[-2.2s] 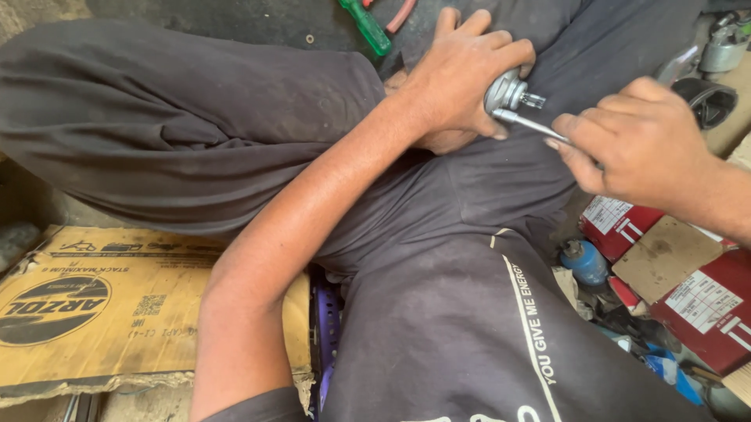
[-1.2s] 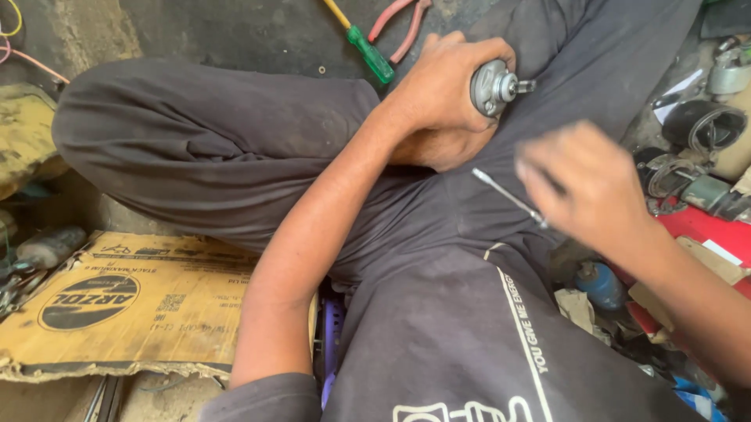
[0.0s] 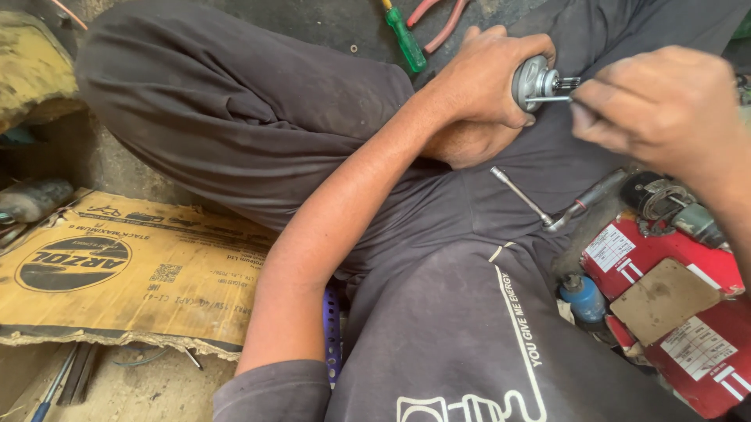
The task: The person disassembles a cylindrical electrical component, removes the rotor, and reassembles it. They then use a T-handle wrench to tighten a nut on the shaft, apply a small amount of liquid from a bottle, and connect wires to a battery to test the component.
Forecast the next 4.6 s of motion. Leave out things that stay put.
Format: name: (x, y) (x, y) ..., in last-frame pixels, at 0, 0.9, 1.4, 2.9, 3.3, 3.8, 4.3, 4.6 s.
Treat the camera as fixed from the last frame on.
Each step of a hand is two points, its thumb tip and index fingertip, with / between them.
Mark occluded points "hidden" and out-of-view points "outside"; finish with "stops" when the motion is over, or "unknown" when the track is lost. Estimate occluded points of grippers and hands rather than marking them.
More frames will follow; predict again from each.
grey cylindrical starter motor: (530, 83) (522, 78) (509, 85) (504, 88) (507, 86) (517, 87) (537, 80) (545, 89)
long thin metal bolt: (549, 100) (538, 94) (526, 81) hidden hidden hidden hidden hidden
left hand: (526, 118)/(544, 74) (523, 119)/(536, 56) (517, 118)/(537, 59) (511, 114)/(537, 54) (513, 118)/(533, 57) (519, 122)/(546, 55) (538, 113)/(552, 38) (540, 119)/(559, 45)
right hand: (574, 112)/(581, 98) (565, 94)/(566, 80) (553, 83)/(552, 71) (514, 85)/(526, 72) (513, 84)/(533, 56) (541, 81)/(541, 67) (555, 93)/(561, 80) (562, 103)/(571, 94)

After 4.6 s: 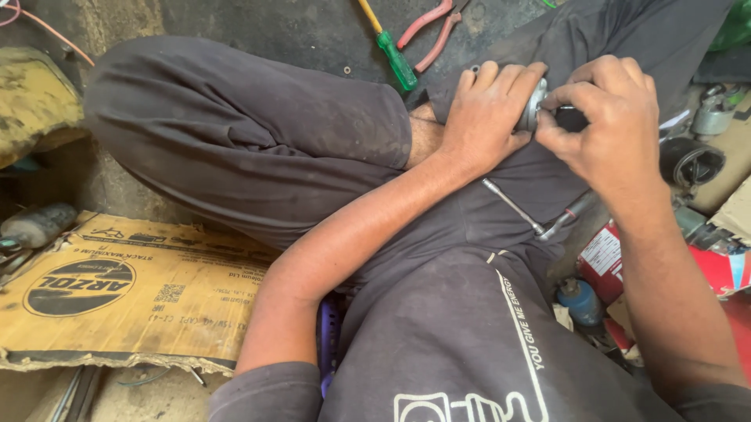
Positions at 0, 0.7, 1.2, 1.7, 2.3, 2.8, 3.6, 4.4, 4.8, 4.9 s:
grey cylindrical starter motor: (532, 104) (534, 101) (530, 102) (527, 102) (530, 102) (529, 104) (528, 108) (514, 109) stops
long thin metal bolt: hidden (549, 105) (543, 108) (534, 110) (537, 107) (535, 108) (535, 112) hidden hidden hidden
left hand: (529, 132)/(543, 63) (526, 132)/(542, 63) (524, 133)/(541, 67) (524, 133)/(540, 68) (525, 132)/(541, 65) (528, 131)/(542, 66) (526, 137)/(544, 70) (512, 131)/(528, 74) stops
right hand: (549, 118)/(556, 110) (570, 111)/(577, 100) (555, 115)/(562, 101) (544, 111)/(551, 102) (549, 110)/(554, 100) (546, 113)/(549, 103) (543, 115)/(554, 103) (530, 113)/(531, 83) (518, 114)/(525, 83) (517, 109)/(525, 75)

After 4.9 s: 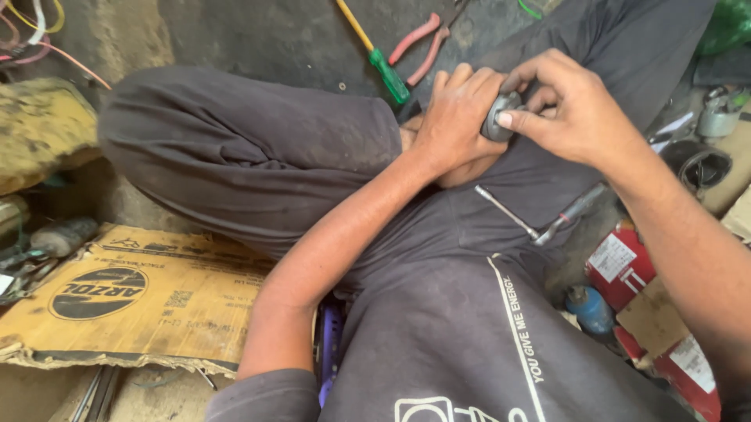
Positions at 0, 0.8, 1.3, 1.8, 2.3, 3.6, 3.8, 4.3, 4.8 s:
grey cylindrical starter motor: (500, 116) (412, 21) (365, 29) (377, 65) (408, 76) (420, 79) (419, 82) stops
small white nozzle bottle: hidden outside outside outside (526, 140) (471, 152) (486, 150) stops
left hand: (506, 143)/(511, 89) (401, 30)/outside (388, 69)/outside (428, 81)/(365, 5) (442, 92)/(379, 23) (454, 102)/(390, 25) (454, 101)/(389, 28) (456, 102)/(394, 32) (458, 105)/(395, 34)
right hand: (505, 119)/(512, 86) outside outside outside (555, 139)/(586, 106) (523, 147)/(548, 105) (530, 144)/(560, 102) (530, 150)/(558, 109) (533, 143)/(564, 103)

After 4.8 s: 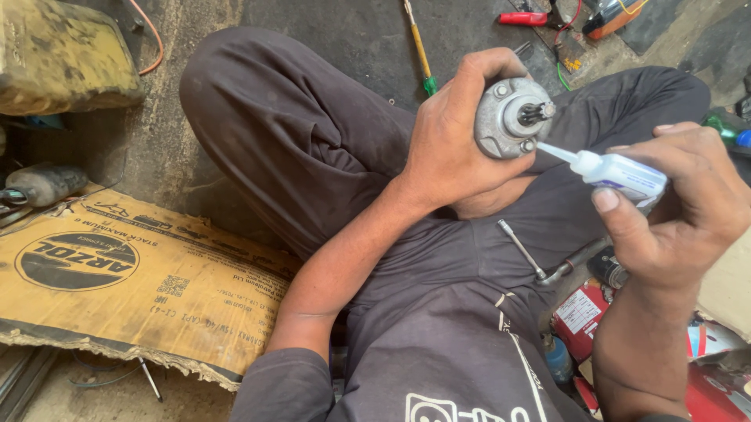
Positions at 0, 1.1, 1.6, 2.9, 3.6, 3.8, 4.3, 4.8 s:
grey cylindrical starter motor: (512, 118) outside (605, 27) outside outside outside outside outside
small white nozzle bottle: (623, 176) hidden outside outside outside outside outside outside
green-handled screwdriver: (428, 80) (428, 80) (428, 80) (428, 80) (428, 80) (428, 80) (449, 73) (464, 68)
left hand: (535, 143)/(511, 65) (602, 26)/outside (622, 67)/outside (548, 6)/outside outside outside outside outside
right hand: (599, 188)/(628, 160) outside (511, 25)/outside (495, 98)/(498, 68) (449, 15)/outside outside outside (496, 78)/(476, 62)

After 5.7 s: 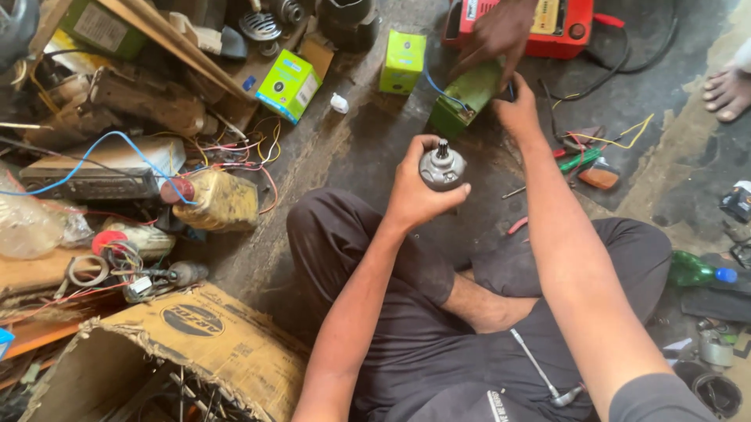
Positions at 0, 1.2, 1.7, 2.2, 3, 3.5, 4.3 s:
grey cylindrical starter motor: (441, 169) (409, 114) (403, 114) (405, 116) (416, 117) (412, 120) (415, 124)
green battery: (467, 97) (479, 143) stops
short blue wire: hidden (556, 219) (476, 209) (480, 207) (506, 173) (462, 188) (460, 191)
left hand: (470, 187)/(444, 145) (427, 117)/(394, 104) (429, 113)/(395, 104) (430, 114)/(395, 107) (444, 117)/(402, 100) stops
right hand: (488, 94)/(499, 58) (583, 266)/(578, 241) (482, 278)/(470, 263) (474, 256)/(480, 250) (539, 161)/(535, 160) (485, 147)/(484, 144) (460, 146)/(463, 146)

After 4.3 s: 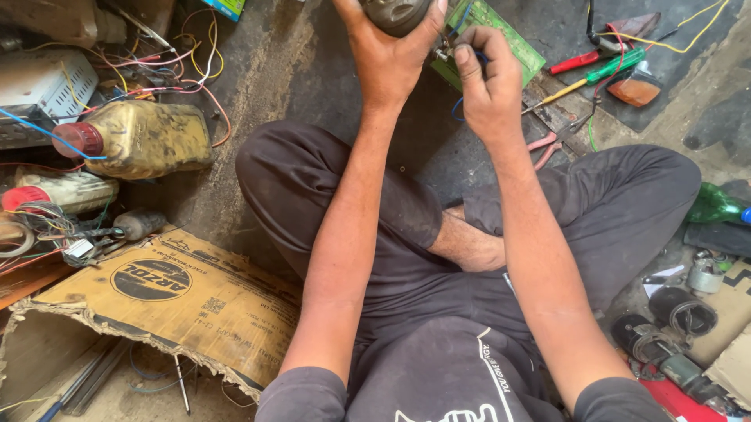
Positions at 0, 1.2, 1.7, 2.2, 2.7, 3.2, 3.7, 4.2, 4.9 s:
grey cylindrical starter motor: (397, 14) (394, 20) (397, 18) (408, 17) outside (464, 104) (498, 170) (475, 151) (454, 139)
pink-handled pliers: (547, 145) (547, 145) (547, 145) (547, 145) (547, 145) (547, 145) (547, 145) (532, 146) (560, 204)
short blue wire: (456, 109) (456, 106) (456, 106) (458, 104) (479, 132) (482, 124) (484, 114) (487, 105) (487, 105)
left hand: (436, 5)/outside (434, 9)/outside (436, 8)/outside (447, 5)/outside outside (497, 138)/(461, 61) (518, 197)/(486, 127) (502, 166)/(458, 112) (486, 152)/(436, 102)
right hand: (459, 47)/(463, 45) (470, 44)/(468, 47) (461, 46)/(461, 47) (498, 33)/(492, 33) (568, 135)/(555, 140) (530, 207)/(531, 190) (569, 222)/(578, 206) (530, 144)/(556, 144) (550, 208)/(550, 184)

